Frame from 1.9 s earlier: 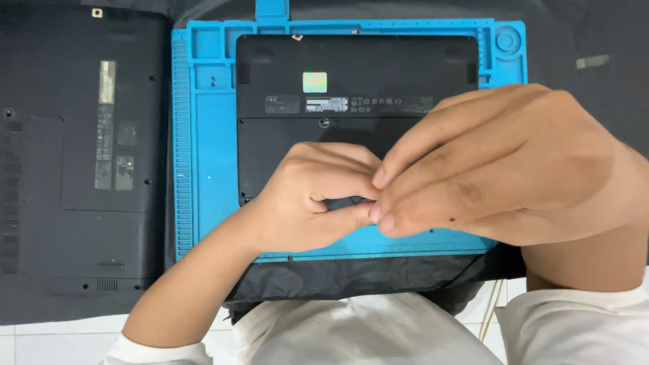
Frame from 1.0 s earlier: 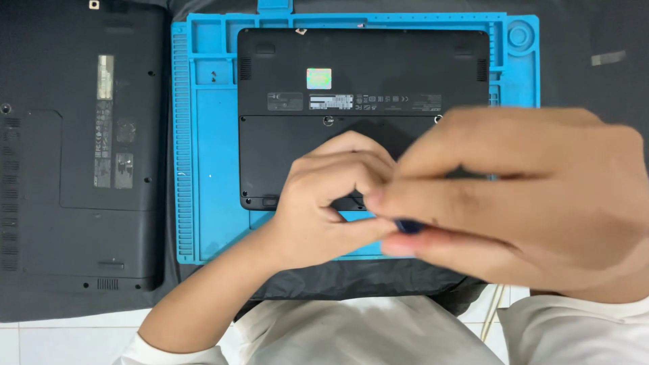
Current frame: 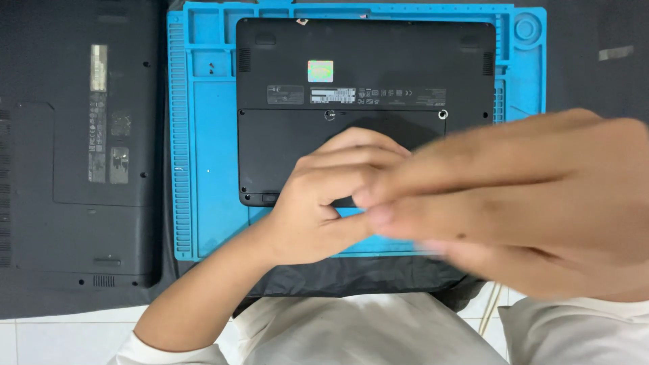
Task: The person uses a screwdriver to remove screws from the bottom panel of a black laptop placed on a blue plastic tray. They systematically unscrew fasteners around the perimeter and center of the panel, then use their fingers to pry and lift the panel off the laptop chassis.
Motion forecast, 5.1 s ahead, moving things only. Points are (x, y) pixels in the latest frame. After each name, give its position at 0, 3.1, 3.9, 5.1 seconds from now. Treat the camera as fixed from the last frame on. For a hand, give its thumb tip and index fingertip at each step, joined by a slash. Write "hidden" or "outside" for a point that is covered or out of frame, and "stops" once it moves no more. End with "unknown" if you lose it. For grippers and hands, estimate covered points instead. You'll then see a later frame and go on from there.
black screwdriver with blue handle: hidden hidden (610, 157) (613, 186)
left hand: (394, 214)/(394, 197) (227, 82)/(215, 83) (515, 162)/(528, 139) (563, 199)/(560, 177)

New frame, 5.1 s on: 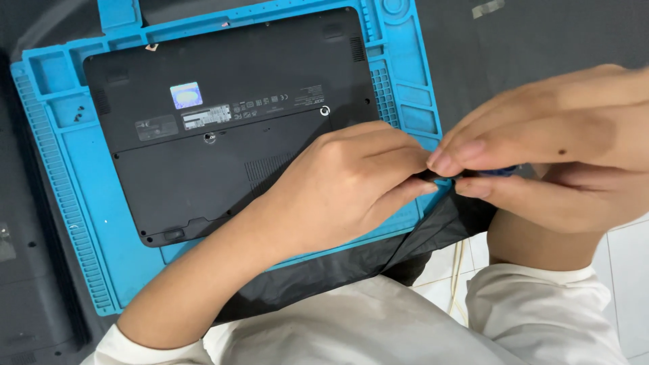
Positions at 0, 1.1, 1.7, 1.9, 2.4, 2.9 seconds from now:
black screwdriver with blue handle: (461, 174) (453, 188) (459, 202) (447, 168) (427, 187) (427, 208)
left hand: (429, 191)/(422, 170) (425, 203)/(423, 188) (424, 207)/(427, 192) (424, 189)/(413, 171) (426, 206)/(419, 184) (440, 222)/(433, 195)
right hand: (465, 171)/(467, 146) (492, 195)/(483, 184) (495, 220)/(474, 212) (487, 243)/(466, 182) (472, 213)/(449, 200) (479, 254)/(472, 238)

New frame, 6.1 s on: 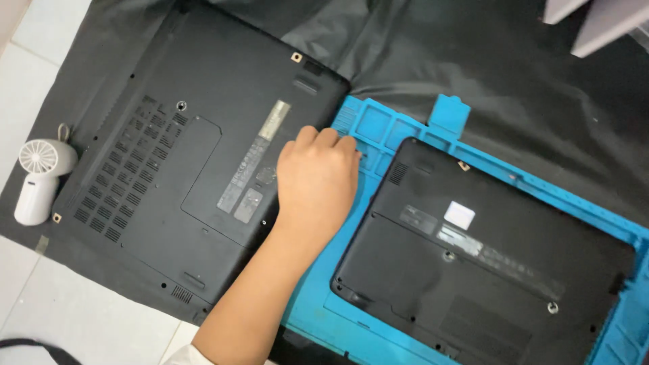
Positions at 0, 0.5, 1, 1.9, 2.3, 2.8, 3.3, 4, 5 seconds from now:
left hand: (359, 157)/(348, 159) (358, 144)/(350, 145) (457, 182)/(458, 180) outside outside outside outside outside outside

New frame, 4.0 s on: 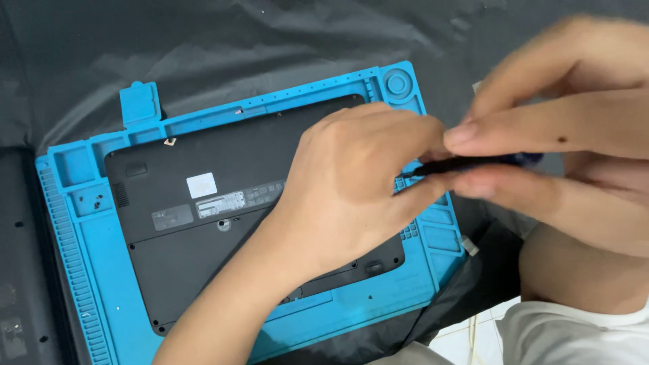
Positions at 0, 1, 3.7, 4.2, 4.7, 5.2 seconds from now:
black screwdriver with blue handle: (461, 163) (454, 187) hidden hidden (469, 134) (445, 121)
left hand: (452, 179)/(436, 155) (453, 201)/(449, 170) (96, 208)/(76, 209) (105, 205)/(97, 209) (188, 197)/(183, 189) (239, 222)/(237, 207)
right hand: (487, 176)/(470, 133) (467, 214)/(447, 167) unknown

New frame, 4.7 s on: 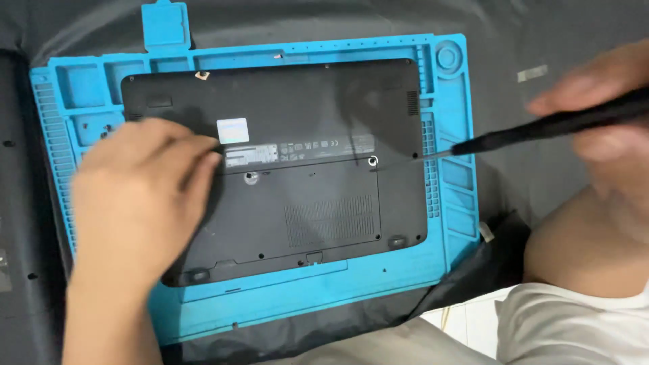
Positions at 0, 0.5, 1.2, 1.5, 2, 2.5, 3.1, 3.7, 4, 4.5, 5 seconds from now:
black screwdriver with blue handle: (532, 132) (513, 114) (499, 219) (527, 180) (486, 250) (463, 288) (504, 332) (475, 337) (496, 333) (462, 319) (470, 289)
left hand: (204, 151)/(200, 142) (256, 188)/(258, 172) (244, 204)/(255, 184) (244, 193)/(252, 176) (255, 191)/(262, 176) (249, 190)/(251, 181) (470, 335)/(462, 316) (477, 348)/(484, 326) (479, 322)/(470, 300) (477, 350)/(478, 325) (454, 306)/(468, 292)
right hand: (598, 152)/(601, 143) (539, 110)/(598, 15) (500, 247)/(517, 222) (535, 232)/(539, 199) (509, 268)/(517, 239) (540, 326)/(537, 325) outside outside outside outside/(478, 336) (493, 360)/(461, 328)

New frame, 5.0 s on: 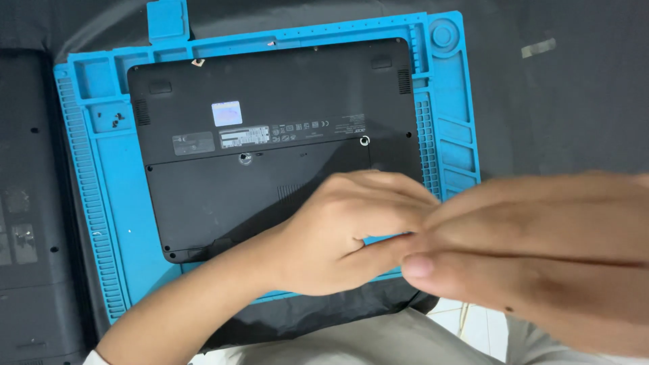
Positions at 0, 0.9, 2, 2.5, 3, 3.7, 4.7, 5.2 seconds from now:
black screwdriver with blue handle: (440, 235) (465, 210) hidden outside outside outside outside outside
left hand: (419, 248)/(433, 235) (406, 220)/(418, 174) (129, 115)/(109, 127) (124, 109)/(114, 120) (128, 114)/(121, 127) (112, 125)/(108, 128) (113, 117)/(108, 119) (104, 120)/(101, 122)
right hand: (448, 295)/(402, 253) (539, 235)/(526, 225) unknown

